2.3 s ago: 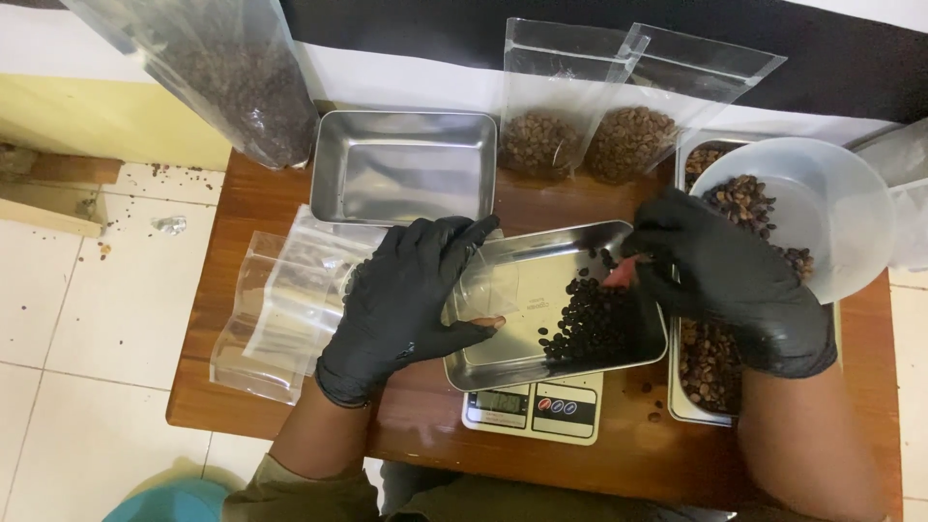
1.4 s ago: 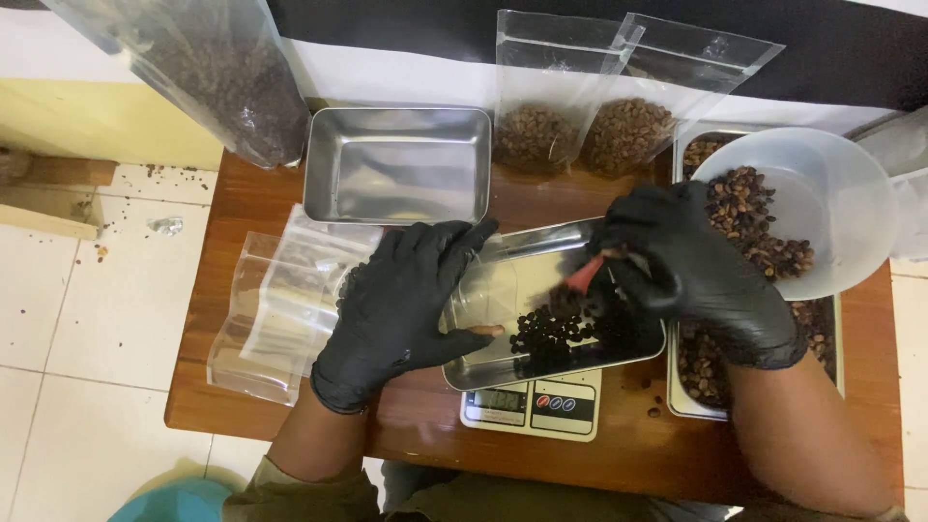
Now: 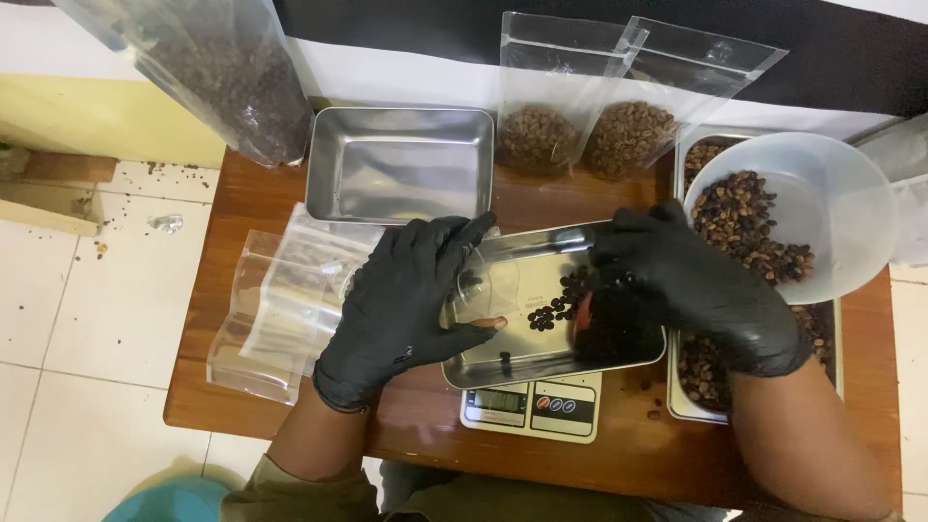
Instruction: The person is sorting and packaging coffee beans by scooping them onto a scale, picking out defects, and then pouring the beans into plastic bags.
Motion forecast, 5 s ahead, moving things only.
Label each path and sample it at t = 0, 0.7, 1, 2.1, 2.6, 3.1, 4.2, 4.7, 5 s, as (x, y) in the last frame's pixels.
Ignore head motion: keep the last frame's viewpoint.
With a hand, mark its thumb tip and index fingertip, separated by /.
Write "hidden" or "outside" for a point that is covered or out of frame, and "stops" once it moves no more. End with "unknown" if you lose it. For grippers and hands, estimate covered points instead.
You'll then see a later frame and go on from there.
red spoon: (584, 307) (619, 308) (615, 314) (554, 257) (596, 301) (575, 305) (578, 259) (597, 251) (602, 295)
right hand: (610, 297)/(580, 288) (648, 303)/(600, 282) (638, 296)/(597, 278) (583, 254)/(547, 250) (622, 301)/(607, 290) (587, 295)/(580, 288) (624, 256)/(613, 244) (634, 245)/(621, 228) (626, 293)/(614, 285)

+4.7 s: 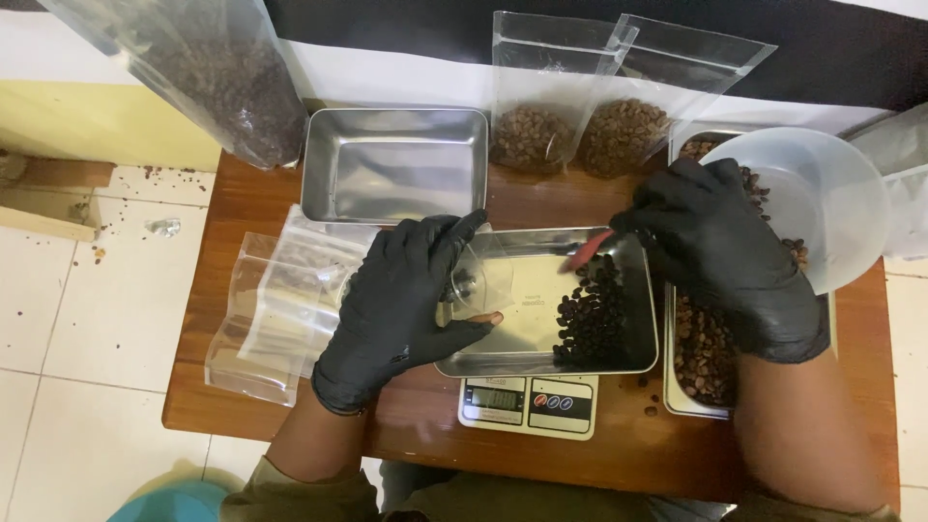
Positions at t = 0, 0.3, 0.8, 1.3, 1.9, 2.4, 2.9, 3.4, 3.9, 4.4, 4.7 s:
red spoon: (592, 248) (596, 292) (591, 309) (575, 258) (577, 218) (557, 233) (543, 255) (540, 268) stops
small clear plastic pouch: (473, 280) (474, 280) (475, 280) (478, 294) (435, 252) (391, 243) (371, 246) (354, 242) (359, 242) (372, 243) (349, 245)
left hand: (498, 322)/(482, 216) (498, 325)/(482, 217) (498, 324)/(484, 216) (505, 339)/(496, 226) (472, 283)/(436, 183) (386, 272)/(371, 141) (349, 275)/(350, 135) (289, 223)/(322, 164) (290, 224)/(340, 201) (404, 268)/(406, 180) (388, 270)/(394, 165)
right hand: (628, 241)/(614, 225) (620, 290)/(608, 282) (617, 292)/(582, 299) (614, 240)/(595, 232) (645, 218)/(640, 211) (611, 225)/(606, 217) (591, 245)/(580, 234) (576, 259)/(571, 252) (575, 266)/(567, 253) (572, 271)/(562, 256) (577, 259)/(559, 253)

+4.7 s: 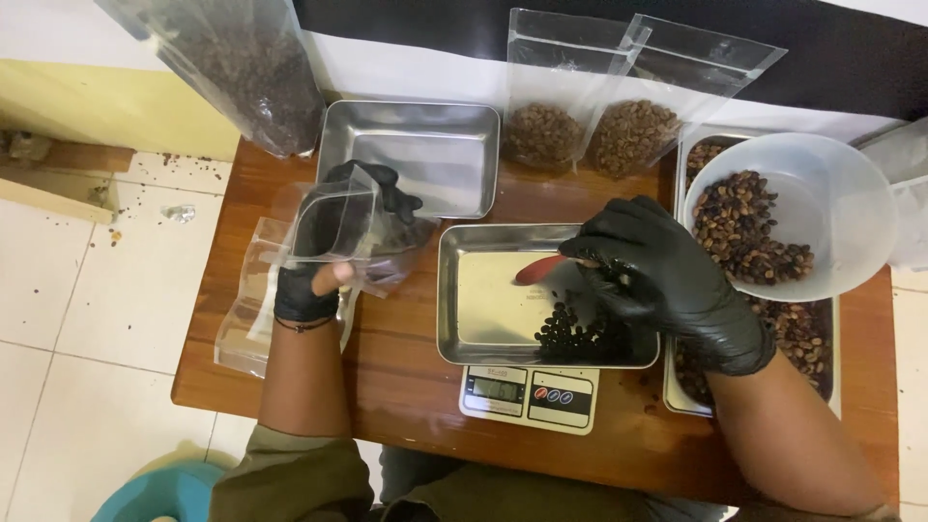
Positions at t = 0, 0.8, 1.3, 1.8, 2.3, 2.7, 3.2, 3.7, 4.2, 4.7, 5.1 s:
red spoon: (547, 265) (530, 271) (569, 316) (553, 287) (558, 279) (570, 274) (593, 267) (614, 236) (618, 287) (608, 300) (607, 263)
small clear plastic pouch: (362, 232) (392, 242) (397, 227) (404, 232) (403, 229) (410, 232) (411, 232) (411, 232) (413, 231) (429, 244) (476, 276)
left hand: (398, 257)/(409, 156) (397, 295)/(420, 158) (414, 323)/(418, 157) (398, 294)/(434, 180) (398, 289)/(427, 168) (402, 291)/(435, 174) (405, 291)/(439, 187) (406, 289)/(438, 182) (405, 290)/(438, 192) (427, 327)/(455, 186) (500, 355)/(495, 213)
right hand: (584, 254)/(566, 248) (580, 278)/(569, 263) (591, 295)/(582, 285) (583, 279)/(579, 276) (597, 271)/(592, 263) (621, 264)/(595, 256) (656, 243)/(640, 250) (646, 231)/(625, 228) (636, 278)/(635, 266) (632, 275)/(604, 280) (632, 238)/(617, 239)

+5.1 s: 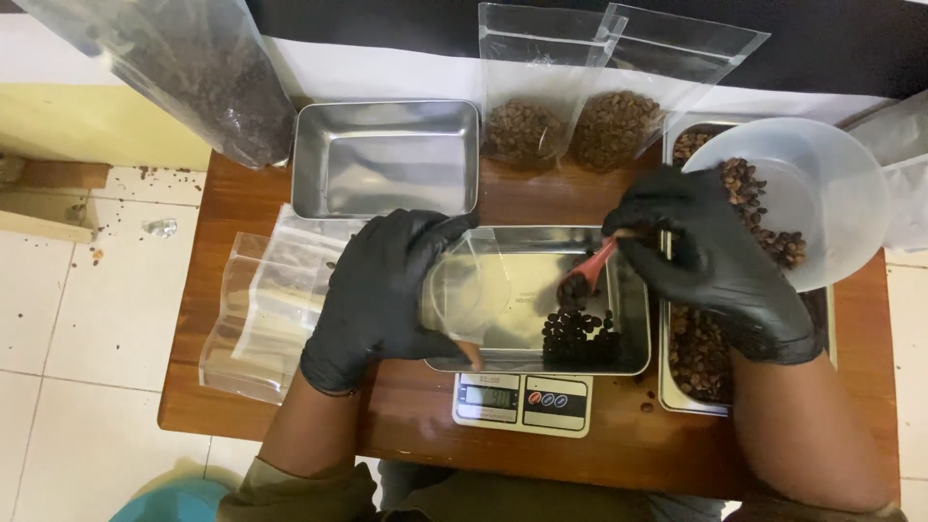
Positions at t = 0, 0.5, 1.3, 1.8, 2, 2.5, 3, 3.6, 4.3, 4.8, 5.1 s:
red spoon: (593, 265) (498, 281) (566, 289) (596, 306) (608, 307) (595, 302) (509, 269) (551, 216) (548, 220) (550, 226) (548, 229)
small clear plastic pouch: (458, 287) (462, 280) (466, 279) (468, 280) (468, 279) (469, 280) (464, 284) (366, 234) (375, 211) (382, 207) (382, 207)
left hand: (487, 368)/(474, 220) (495, 343)/(469, 212) (498, 345)/(473, 215) (498, 343)/(473, 214) (498, 343)/(473, 214) (497, 344)/(476, 217) (499, 345)/(478, 216) (377, 270)/(363, 183) (347, 207)/(332, 151) (262, 216)/(260, 215) (427, 314)/(427, 312)
right hand: (618, 239)/(602, 240) (549, 278)/(540, 273) (595, 273)/(564, 273) (635, 288)/(590, 288) (636, 297)/(611, 295) (608, 270)/(598, 279) (564, 272)/(551, 267) (607, 220)/(597, 208) (607, 219)/(592, 212) (594, 244)/(594, 212) (585, 240)/(575, 215)

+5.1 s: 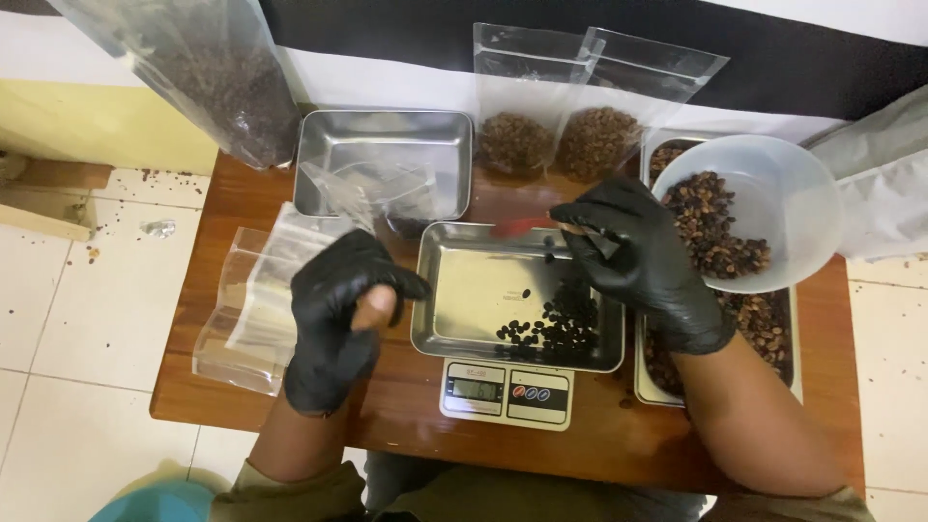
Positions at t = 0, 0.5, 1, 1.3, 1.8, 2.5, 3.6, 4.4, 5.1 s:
red spoon: (528, 225) (537, 230) (528, 241) (538, 252) (519, 327) (558, 306) (558, 267) (377, 150) (536, 252)
steel tray with dark coffee beans: (519, 296) (519, 296) (513, 297) (500, 287) (487, 294) (482, 302) (468, 309) (476, 298) (463, 331)
left hand: (413, 298)/(413, 296) (421, 279)/(399, 285) (438, 321)/(416, 265) (414, 329)/(385, 272) (416, 325)/(366, 271) (422, 332)/(362, 282) (391, 324)/(346, 279) (388, 333)/(368, 288) (390, 385)/(339, 306)
right hand: (562, 236)/(552, 212) (570, 227)/(558, 216) (572, 233)/(556, 213) (589, 255)/(579, 228) (586, 321)/(556, 320) (605, 301)/(591, 294) (594, 251)/(580, 253) (448, 146)/(415, 138) (587, 267)/(563, 259)

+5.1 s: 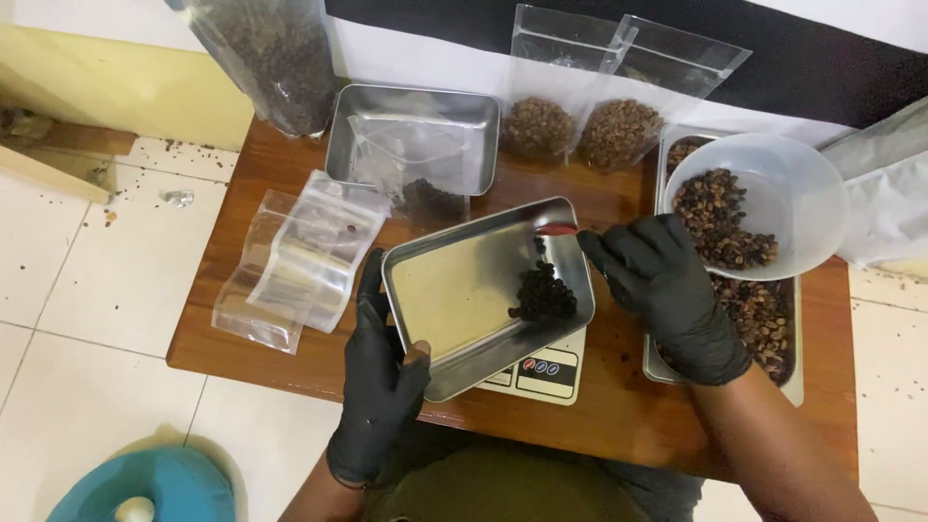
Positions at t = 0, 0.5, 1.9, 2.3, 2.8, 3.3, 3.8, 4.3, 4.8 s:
red spoon: (560, 229) (573, 295) (492, 90) (445, 91) (564, 235) (560, 267) (562, 304) (542, 307) (564, 235)
steel tray with dark coffee beans: (487, 296) (490, 295) (494, 286) (494, 286) (495, 287) (494, 276) stops
left hand: (420, 334)/(375, 258) (426, 339)/(380, 259) (399, 317)/(406, 265) (403, 312)/(404, 265) (417, 307)/(402, 256) (425, 302)/(385, 224) (425, 297)/(381, 225) (423, 293)/(384, 222) (406, 295)/(384, 238)
right hand: (608, 246)/(586, 236) (610, 298)/(596, 284) (530, 53)/(547, 96) (507, 101)/(493, 83) (599, 230)/(592, 218) (602, 254)/(579, 245) (602, 309)/(587, 296) (571, 295)/(560, 306) (600, 218)/(588, 224)

